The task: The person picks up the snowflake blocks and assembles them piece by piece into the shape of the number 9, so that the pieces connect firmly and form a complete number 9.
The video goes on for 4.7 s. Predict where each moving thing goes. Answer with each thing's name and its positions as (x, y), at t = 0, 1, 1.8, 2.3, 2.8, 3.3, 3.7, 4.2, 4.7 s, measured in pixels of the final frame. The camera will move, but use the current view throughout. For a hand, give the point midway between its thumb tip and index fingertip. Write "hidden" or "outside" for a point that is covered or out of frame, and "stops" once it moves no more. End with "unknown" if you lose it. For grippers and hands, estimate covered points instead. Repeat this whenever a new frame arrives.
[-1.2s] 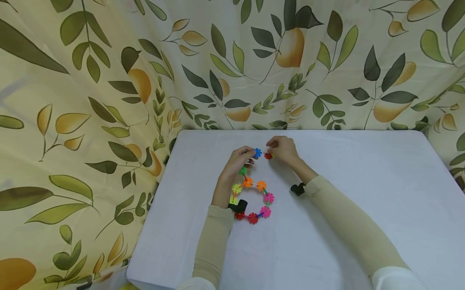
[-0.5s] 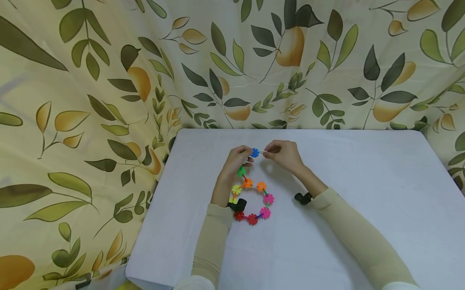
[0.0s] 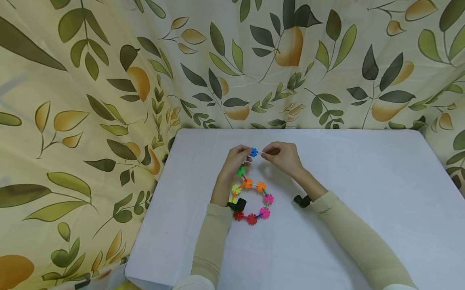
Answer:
yellow snowflake block: hidden hidden (274, 152) (273, 153) (264, 156) (263, 154) (264, 155) (260, 155) (260, 157)
right hand: (270, 154) (267, 154) (280, 152) (282, 153) (275, 153) (275, 152) (276, 153) (277, 147) (277, 155)

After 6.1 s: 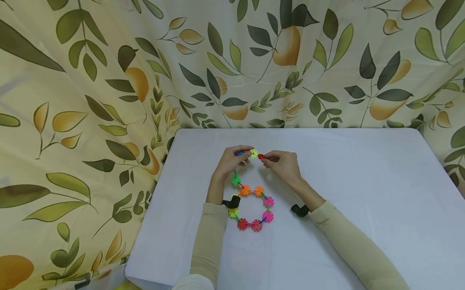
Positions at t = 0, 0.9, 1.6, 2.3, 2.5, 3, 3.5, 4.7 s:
multicolored snowflake block assembly: (245, 191) (247, 191) (249, 191) (251, 193) (251, 194) (254, 192) (257, 191) (260, 177)
white snowflake block: hidden hidden hidden hidden hidden (260, 156) (269, 154) (301, 183)
yellow snowflake block: (254, 153) (256, 152) (257, 150) (260, 156) (260, 156) (266, 156) (275, 155) (303, 190)
red snowflake block: (262, 157) (263, 157) (263, 154) (265, 159) (267, 160) (271, 159) (280, 160) (299, 197)
left hand: (261, 151) (261, 150) (262, 149) (262, 149) (262, 149) (244, 163) (251, 207) (250, 169)
right hand: (270, 159) (269, 157) (269, 155) (269, 151) (270, 152) (275, 152) (284, 151) (290, 164)

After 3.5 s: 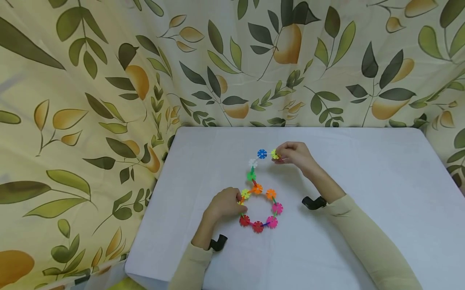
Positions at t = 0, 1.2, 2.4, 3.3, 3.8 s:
multicolored snowflake block assembly: (256, 189) (260, 176) (286, 163) stops
white snowflake block: (269, 153) (301, 182) (302, 203) (284, 196) (282, 193)
yellow snowflake block: (275, 154) (303, 189) (295, 206) (276, 196) (275, 193)
red snowflake block: (280, 159) (298, 196) (286, 203) (271, 191) (270, 188)
left hand: (250, 206) (250, 167) (279, 129) (285, 132) (280, 134)
right hand: (285, 151) (289, 163) (307, 166) stops

